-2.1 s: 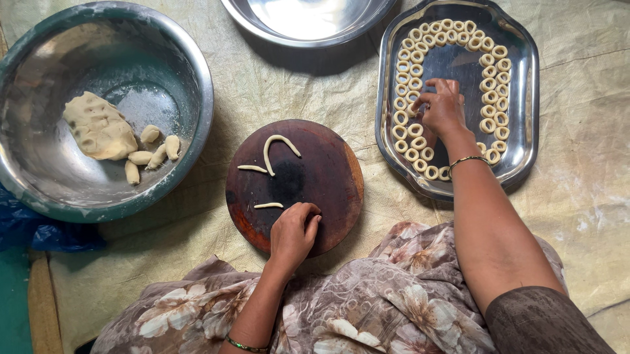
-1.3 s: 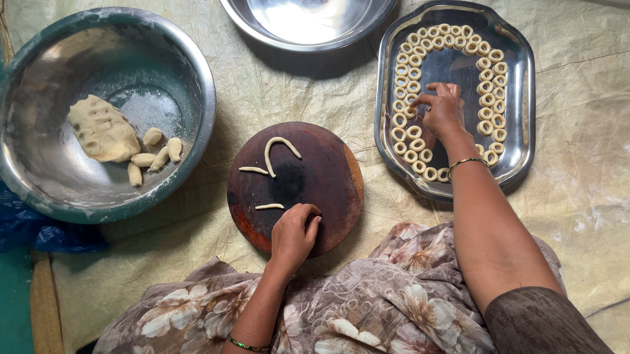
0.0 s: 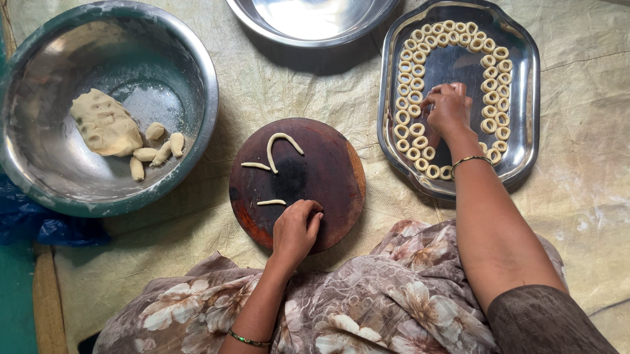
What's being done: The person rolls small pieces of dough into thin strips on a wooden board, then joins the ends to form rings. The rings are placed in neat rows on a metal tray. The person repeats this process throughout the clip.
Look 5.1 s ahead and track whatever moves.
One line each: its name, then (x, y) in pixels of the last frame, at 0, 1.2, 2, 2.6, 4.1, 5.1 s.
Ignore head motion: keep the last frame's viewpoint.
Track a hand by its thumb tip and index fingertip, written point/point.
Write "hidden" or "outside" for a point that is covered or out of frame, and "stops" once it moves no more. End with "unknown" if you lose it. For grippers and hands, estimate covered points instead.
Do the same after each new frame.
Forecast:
right hand: (434, 113)/(421, 110) (441, 139)/(421, 129) (430, 134)/(416, 125) (426, 132)/(417, 119) (424, 146)/(417, 132) (443, 136)/(431, 132)

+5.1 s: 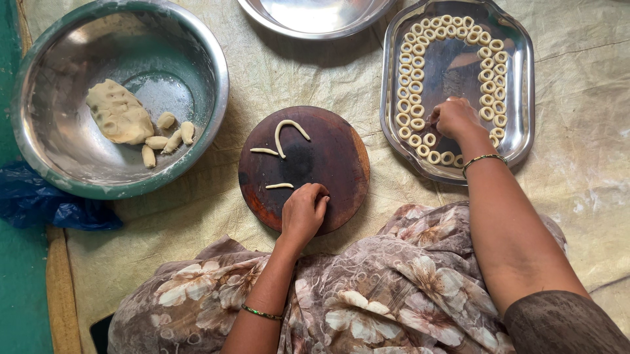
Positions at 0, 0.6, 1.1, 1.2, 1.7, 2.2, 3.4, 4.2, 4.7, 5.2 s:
dough ring: hidden hidden hidden hidden hidden (480, 139) (487, 131) stops
right hand: (443, 125)/(431, 122) (431, 142)/(432, 133) (426, 133)/(431, 128) (426, 135)/(430, 131) (441, 128)/(438, 124) (516, 93)/(517, 84) (490, 133)/(497, 130) (491, 129)/(509, 125) (492, 79)/(498, 67) (480, 52)/(484, 42)

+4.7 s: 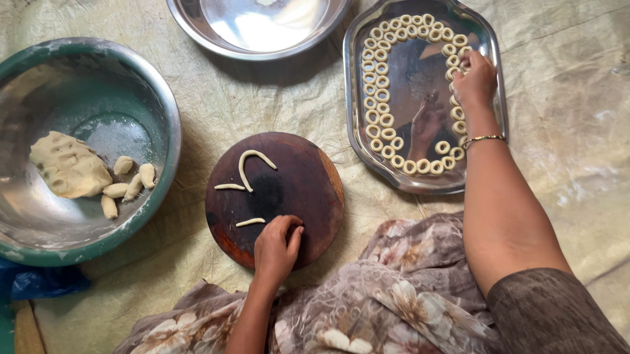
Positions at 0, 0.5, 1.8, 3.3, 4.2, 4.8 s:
right hand: (456, 75)/(461, 63) (441, 48)/(444, 37) (437, 43)/(438, 42) (489, 41)/(489, 39) (453, 50)/(454, 52) unknown

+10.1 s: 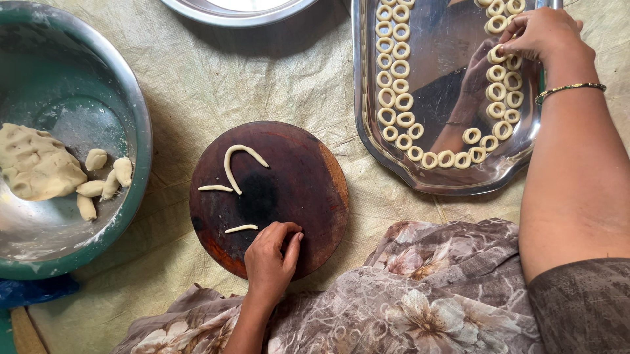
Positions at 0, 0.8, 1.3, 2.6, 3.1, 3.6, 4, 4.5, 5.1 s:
dough ring: (496, 73) (496, 73) (496, 73) (496, 73) (495, 69) (498, 59) stops
dough ring: (497, 54) (499, 40) (495, 46) (497, 41) stops
right hand: (503, 55)/(510, 43) (507, 40)/(517, 34) (501, 54)/(507, 43) (501, 60)/(508, 48) (494, 72)/(506, 57) (500, 56)/(514, 46) (505, 53)/(517, 41) (518, 67)/(514, 56) (530, 63)/(523, 56)

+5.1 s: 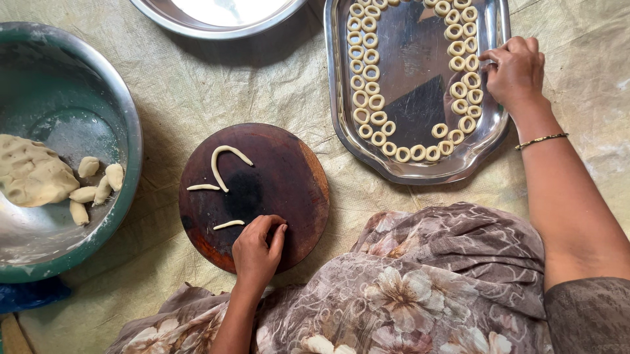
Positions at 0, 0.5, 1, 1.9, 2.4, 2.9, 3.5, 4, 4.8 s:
dough ring: (460, 106) (460, 106) (460, 106) (460, 106) (461, 95) (462, 94) (464, 91) stops
dough ring: (459, 90) (457, 91) (456, 84) (459, 77) stops
dough ring: (439, 130) (439, 130) (439, 130) (439, 130) (439, 130) (439, 130) (439, 130) (447, 120) (466, 104)
right hand: (489, 69)/(482, 63) (464, 88)/(462, 81) (459, 81)/(470, 74) (466, 105)/(469, 97) (465, 93)/(472, 89) (461, 92)/(473, 87) (449, 112)/(450, 101) (453, 118)/(454, 109) (471, 102)/(479, 102)

